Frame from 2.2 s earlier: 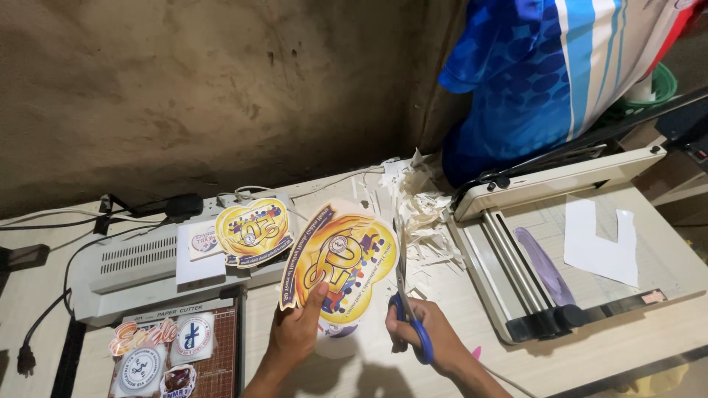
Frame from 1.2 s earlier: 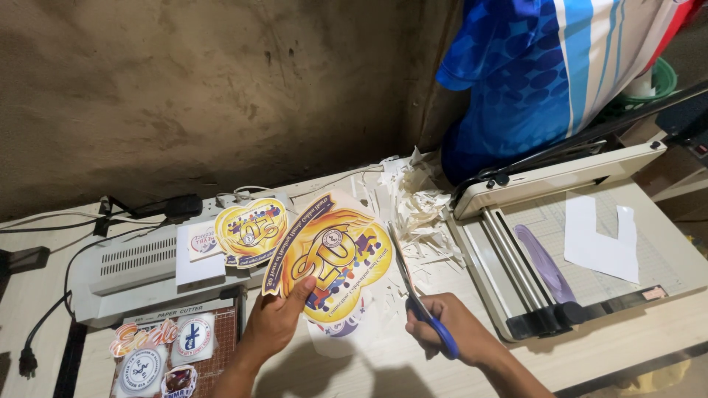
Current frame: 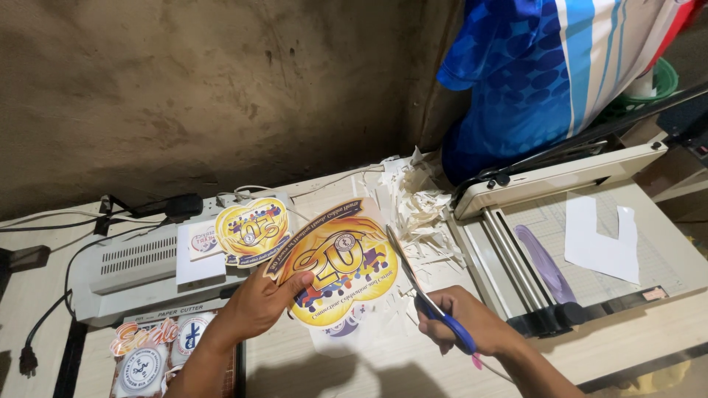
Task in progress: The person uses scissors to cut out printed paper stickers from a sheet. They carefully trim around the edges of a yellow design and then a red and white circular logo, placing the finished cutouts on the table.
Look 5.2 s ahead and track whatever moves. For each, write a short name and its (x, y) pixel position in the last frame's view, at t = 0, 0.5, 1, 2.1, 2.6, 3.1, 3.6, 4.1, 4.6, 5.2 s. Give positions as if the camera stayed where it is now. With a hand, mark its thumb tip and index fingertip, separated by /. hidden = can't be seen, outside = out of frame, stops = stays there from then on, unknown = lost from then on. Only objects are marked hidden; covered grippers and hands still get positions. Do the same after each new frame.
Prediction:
blue-handled scissors: (425, 297) (430, 297) (429, 303) (430, 295) (435, 296) (426, 306) (430, 308) (435, 303) (446, 302) (446, 306)
yellow heart-shaped 20 sticker: (336, 263) (334, 264) (355, 274) (354, 265) (343, 261) (346, 262) (354, 274) (347, 275) (343, 283) (350, 293)
left hand: (311, 274)/(317, 263) (307, 273)/(318, 262) (327, 289)/(336, 278) (316, 274)/(334, 271) (300, 258)/(319, 259) (307, 264)/(322, 264) (317, 273)/(335, 266) (313, 269)/(331, 264) (307, 272)/(329, 273) (313, 279)/(331, 283)
right hand: (420, 326)/(434, 329) (428, 327)/(438, 331) (413, 325)/(414, 322) (420, 324)/(424, 323) (442, 331)/(449, 332) (411, 331)/(424, 337) (411, 332)/(415, 331) (428, 330)/(440, 334) (453, 338)/(470, 340) (448, 347)/(459, 340)

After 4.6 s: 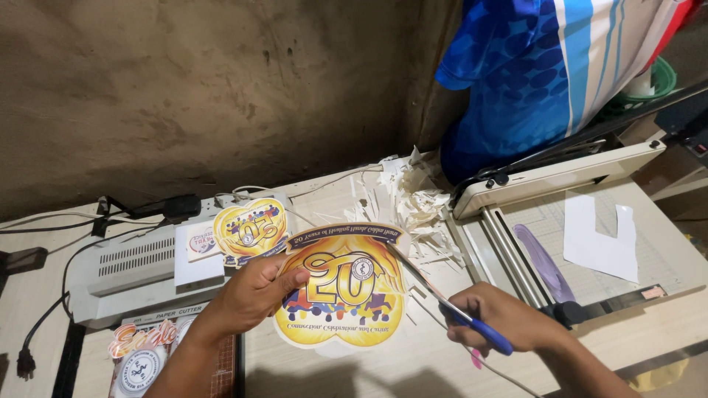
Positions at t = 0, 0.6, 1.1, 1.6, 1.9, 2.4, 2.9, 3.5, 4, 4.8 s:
blue-handled scissors: (445, 302) (444, 306) (443, 307) (449, 327) (409, 246) (411, 243) (412, 242) (455, 319) (448, 314) (419, 241)
yellow heart-shaped 20 sticker: (341, 283) (348, 293) (363, 293) (375, 305) (418, 317) (448, 319) (413, 315) (375, 338) (392, 340) (416, 322)
left hand: (305, 273)/(327, 273) (311, 279)/(329, 284) (324, 286)/(343, 291) (359, 264)/(354, 247) (371, 277)/(359, 299) (392, 288)/(382, 305) (365, 270)/(369, 289) (353, 276)/(346, 296) (364, 282)/(354, 304) (379, 270)/(379, 288)
right hand: (451, 338)/(468, 340) (447, 347)/(457, 339) (428, 331)/(415, 321) (418, 346)/(400, 321) (409, 335)/(394, 308) unknown

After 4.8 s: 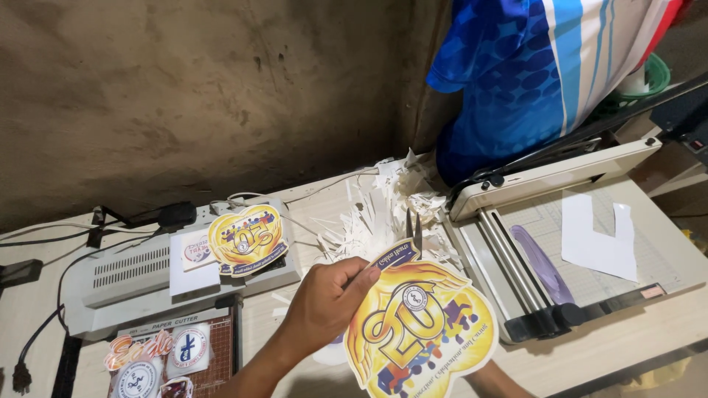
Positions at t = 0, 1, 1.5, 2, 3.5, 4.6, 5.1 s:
blue-handled scissors: (417, 241) (457, 256) (430, 266) (401, 318) (399, 324) (379, 299) (361, 336)
yellow heart-shaped 20 sticker: (415, 323) (391, 282) (346, 240) (250, 252) (243, 244) stops
red and white Service Heart sticker: (331, 353) (331, 353) (331, 353) (331, 353) (323, 306) (329, 327) (277, 303)
left hand: (377, 272)/(377, 289) (384, 231)/(375, 247) (315, 250)/(320, 250) (262, 276)/(258, 270) (319, 324)/(315, 315) (327, 350)/(335, 335) (289, 325)/(305, 319)
right hand: (442, 352)/(435, 342) (468, 286)/(477, 284) (417, 280)/(424, 283) (397, 334)/(399, 339) (385, 334)/(387, 345) (359, 328)/(363, 321) (346, 365)/(350, 354)

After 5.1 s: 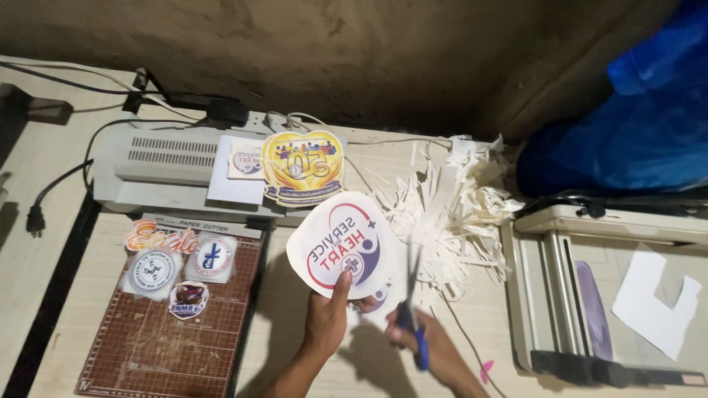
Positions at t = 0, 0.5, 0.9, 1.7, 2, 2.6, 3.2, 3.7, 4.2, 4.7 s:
blue-handled scissors: (409, 306) (399, 320) (399, 314) (411, 314) (413, 311) (421, 308) (424, 304) (428, 305) (434, 299) (455, 307)
red and white Service Heart sticker: (341, 245) (349, 249) (356, 252) (364, 256) (366, 257) (374, 263) (369, 263) (374, 270) (373, 270) (367, 264)
left hand: (348, 273)/(362, 271) (364, 279)/(373, 272) (372, 281)/(379, 278) (370, 289)/(375, 284) (370, 288)/(374, 279) (373, 297)/(377, 296) (366, 296)/(368, 297) (367, 301)/(366, 299) (365, 300)/(364, 298) (349, 294)/(353, 285)
right hand: (390, 331)/(389, 318) (379, 344)/(381, 339) (381, 339)/(387, 344) (390, 338)/(395, 341) (396, 338)/(401, 345) (401, 332)/(405, 339) (409, 331)/(416, 341) (415, 334)/(418, 340) (422, 328)/(428, 336) (449, 334)/(462, 341)

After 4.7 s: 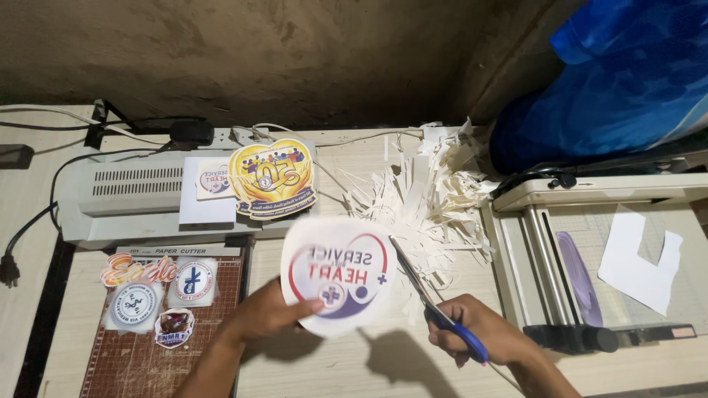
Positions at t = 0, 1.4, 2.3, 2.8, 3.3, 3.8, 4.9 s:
blue-handled scissors: (431, 306) (403, 317) (417, 315) (393, 325) (398, 317) (400, 318) (410, 313)
red and white Service Heart sticker: (337, 275) (342, 256) (335, 258) (327, 255) (344, 271) (340, 270) (347, 282)
left hand: (322, 309)/(329, 298) (314, 278)/(332, 271) (304, 280)/(319, 261) (351, 280)/(358, 274) (364, 298)/(363, 286) (359, 295)/(361, 289) (356, 312)/(357, 315)
right hand: (428, 335)/(442, 340) (392, 356)/(392, 351) (404, 346)/(417, 354) (375, 354)/(385, 360) (381, 350)/(384, 351) (386, 348)/(396, 357) (395, 344)/(402, 349)

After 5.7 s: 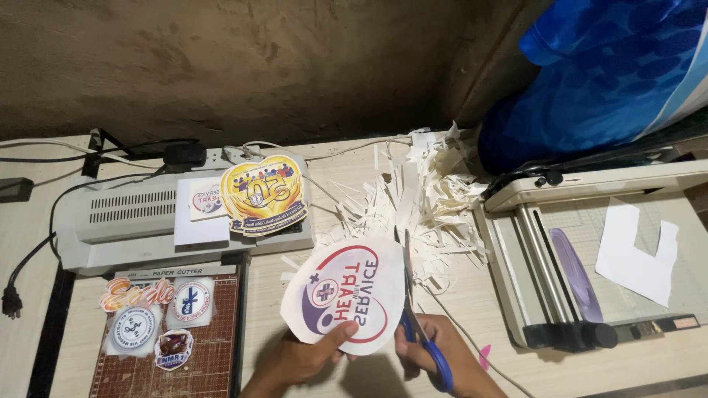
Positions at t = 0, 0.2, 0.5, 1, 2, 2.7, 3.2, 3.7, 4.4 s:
blue-handled scissors: (409, 312) (416, 312) (428, 318) (401, 317) (391, 328) (400, 326) (402, 316) (409, 318) (416, 316)
red and white Service Heart sticker: (344, 294) (338, 294) (331, 292) (336, 255) (329, 274) (325, 267) (345, 274) (339, 275) (351, 289)
left hand: (353, 325)/(358, 324) (342, 323)/(346, 317) (327, 322)/(332, 313) (346, 328)/(346, 273) (351, 305)/(350, 290) (348, 305)/(348, 285) (357, 313)/(356, 302) (352, 316)/(352, 290) (352, 333)/(356, 316)
right hand: (397, 345)/(403, 350) (409, 348)/(420, 354) (425, 353)/(438, 355) (385, 341)/(396, 350) (374, 364)/(381, 364) (389, 360)/(403, 368) (390, 353)/(394, 351) (401, 354)/(414, 360) (406, 355)/(412, 353)

